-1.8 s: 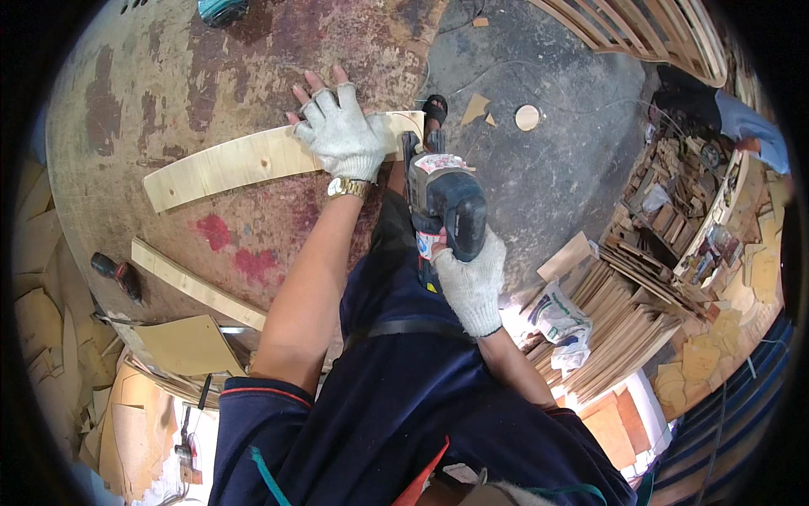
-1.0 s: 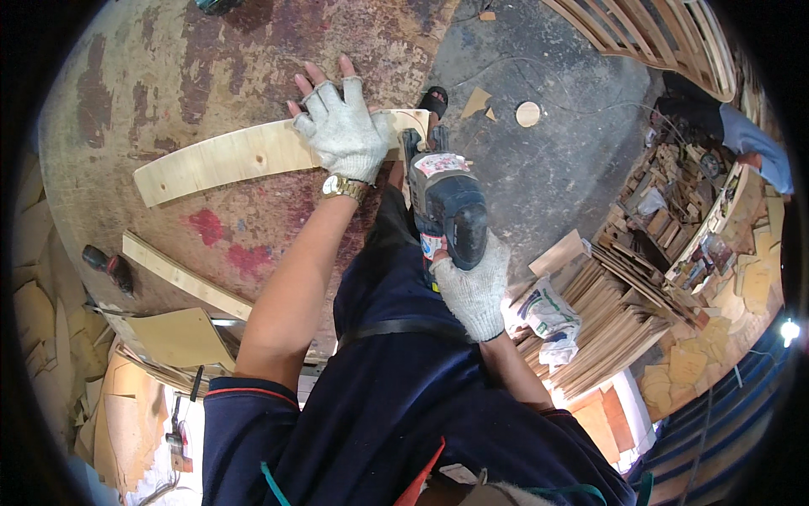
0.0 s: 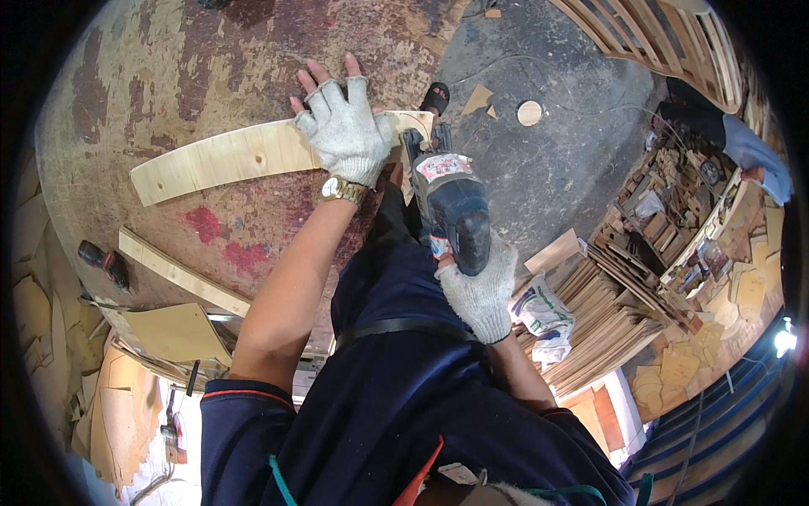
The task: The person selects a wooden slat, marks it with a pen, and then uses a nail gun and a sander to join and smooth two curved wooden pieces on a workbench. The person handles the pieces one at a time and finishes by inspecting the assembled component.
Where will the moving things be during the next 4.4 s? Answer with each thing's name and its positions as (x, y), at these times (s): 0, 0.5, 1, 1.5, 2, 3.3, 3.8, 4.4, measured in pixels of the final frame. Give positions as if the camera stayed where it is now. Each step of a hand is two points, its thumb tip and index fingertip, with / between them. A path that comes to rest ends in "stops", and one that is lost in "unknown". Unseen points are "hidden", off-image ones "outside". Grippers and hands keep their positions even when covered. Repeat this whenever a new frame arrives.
dark corded jigsaw with sticker: (450, 206) (454, 200) (456, 194) (456, 194) (456, 190) (460, 208) (458, 202) (457, 197)
right hand: (444, 258)/(455, 240) (450, 254)/(457, 234) (458, 251)/(466, 227) (458, 253)/(468, 227) (460, 250)/(469, 224) (470, 259)/(472, 236) (473, 259)/(477, 231) (476, 256)/(481, 221)

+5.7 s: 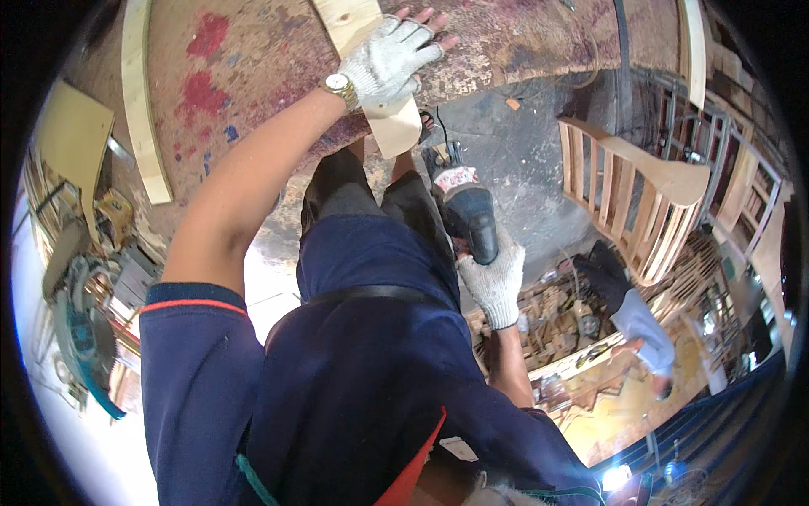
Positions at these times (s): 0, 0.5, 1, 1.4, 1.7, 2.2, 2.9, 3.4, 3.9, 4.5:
dark corded jigsaw with sticker: (464, 206) (468, 197) (421, 179) (414, 167) (414, 165) (412, 165) (407, 169) (404, 171) stops
curved pale wooden slat with knots: (359, 38) (368, 25) (380, 13) (379, 4) stops
left hand: (412, 77)/(454, 38) (369, 64)/(368, 13) (400, 64)/(385, 11) (406, 66)/(388, 8) (403, 66)/(386, 8) (405, 66)/(388, 9) (404, 66)/(384, 7) stops
right hand: (462, 254)/(472, 230) (502, 246)/(499, 209) (474, 205)/(452, 170) (464, 190)/(444, 154) (463, 187)/(440, 150) (457, 188)/(433, 150) (447, 193)/(435, 159) (443, 197)/(432, 164) (447, 191)/(433, 166) (442, 197)/(432, 170)

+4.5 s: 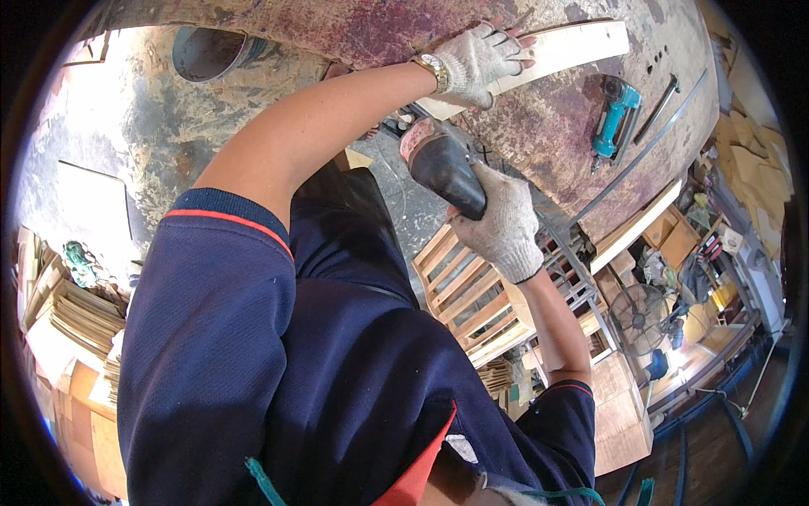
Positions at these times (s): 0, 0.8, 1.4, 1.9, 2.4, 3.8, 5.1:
dark corded jigsaw with sticker: (439, 164) (410, 170) (441, 248) (442, 226) (464, 192) (472, 192) (468, 199)
curved pale wooden slat with knots: (530, 57) (517, 56) (424, 43) (408, 60) (407, 78) (407, 82) (432, 67)
left hand: (483, 93)/(528, 60) (482, 93)/(525, 59) (446, 90)/(502, 65) (440, 131)/(478, 122) (471, 130)/(501, 119) (456, 123)/(489, 116) (458, 129)/(492, 125)
right hand: (458, 208)/(466, 183) (414, 228)/(434, 196) (423, 276)/(432, 272) (417, 244)/(425, 242) (454, 190)/(450, 195) (465, 188)/(460, 192) (457, 211)/(452, 212)

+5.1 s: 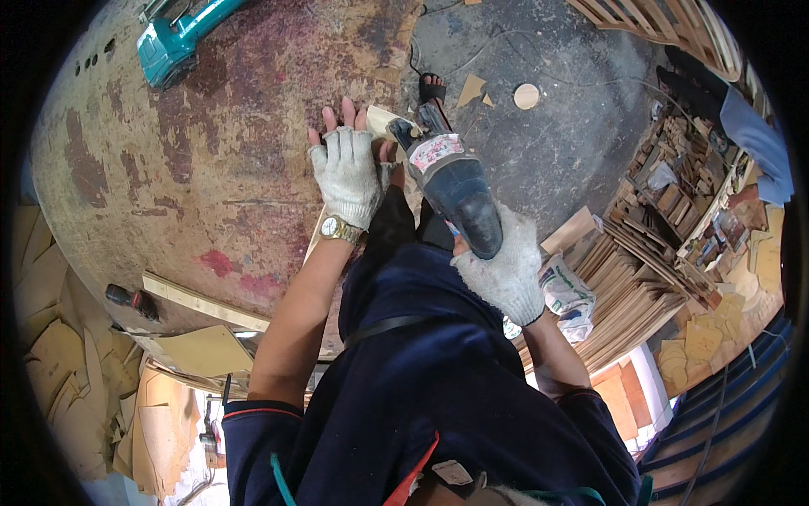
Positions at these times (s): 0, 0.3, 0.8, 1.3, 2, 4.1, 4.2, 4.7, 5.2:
dark corded jigsaw with sticker: (453, 186) (453, 185) (466, 193) (510, 207) (478, 212) (458, 228) stops
curved pale wooden slat with knots: (335, 213) (332, 213) (334, 214) (316, 226) (167, 185) stops
curved pale wooden slat with dark stains: (207, 305) (207, 305) (207, 305) (207, 305) (223, 295) (304, 237) (303, 233) stops
left hand: (383, 144)/(359, 107) (383, 146)/(360, 108) (386, 139)/(358, 104) (371, 202)/(377, 178) (197, 259)/(184, 265) (368, 160)/(324, 120) (365, 157)/(323, 116) (365, 153)/(328, 112) (369, 154)/(338, 109)
right hand: (455, 241)/(467, 213) (462, 244)/(476, 204) (473, 240)/(486, 207) (523, 222)/(525, 210) (490, 239)/(495, 224) (467, 273)/(471, 252) stops

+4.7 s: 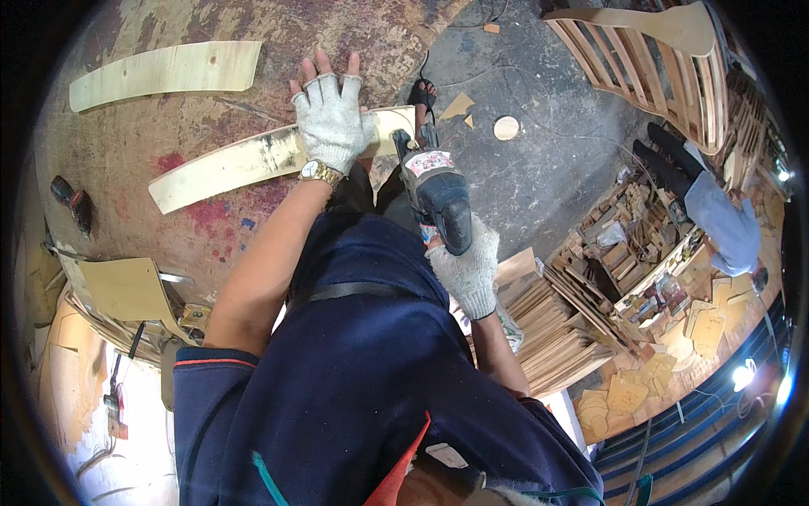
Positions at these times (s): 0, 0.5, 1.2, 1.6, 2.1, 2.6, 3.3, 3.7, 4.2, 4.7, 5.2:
dark corded jigsaw with sticker: (436, 192) (435, 192) (436, 190) (436, 187) (435, 183) (434, 178) (438, 169) (441, 163) (441, 157) (442, 153) (443, 165)
curved pale wooden slat with dark stains: (281, 152) (279, 151) (278, 150) (278, 149) (278, 149) (278, 149) (269, 151) (268, 151) (268, 151) (261, 157) (260, 142)
right hand: (430, 242)/(440, 222) (427, 241)/(439, 226) (430, 240)/(442, 223) (431, 239)/(445, 217) (437, 234)/(452, 206) (442, 230)/(452, 202) (452, 221)/(463, 185) (461, 215)/(469, 181) (467, 208)/(470, 172) (467, 207)/(470, 168) (468, 218)/(470, 180)

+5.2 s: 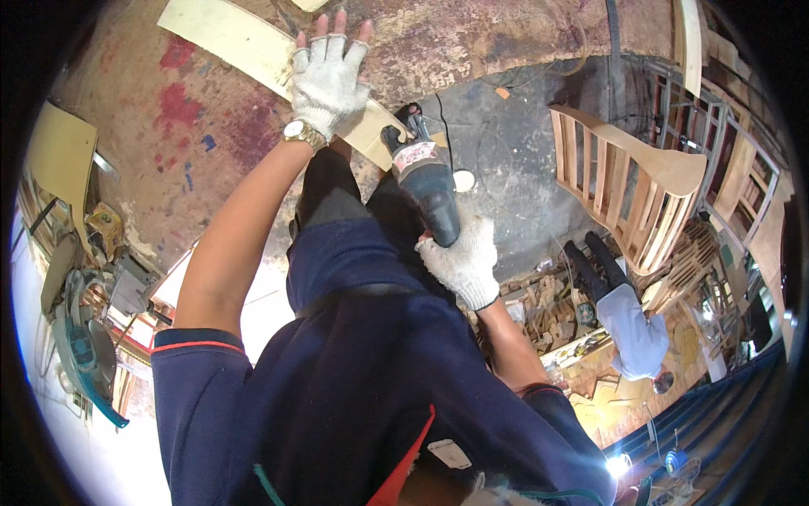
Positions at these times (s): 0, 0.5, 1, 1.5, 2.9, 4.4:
dark corded jigsaw with sticker: (425, 181) (427, 179) (427, 177) (428, 175) (474, 222) (410, 172)
curved pale wooden slat with dark stains: (284, 65) (282, 64) (282, 64) (282, 63) (218, 75) (318, 147)
left hand: (360, 73)/(373, 22) (359, 77)/(375, 23) (361, 79)/(375, 25) (360, 77)/(376, 23) (253, 75)/(220, 27) (399, 93)/(396, 61)
right hand: (425, 237)/(440, 205) (428, 236)/(446, 205) (429, 236)/(444, 202) (430, 232)/(442, 199) (468, 256)/(483, 235) (377, 197)/(398, 188)

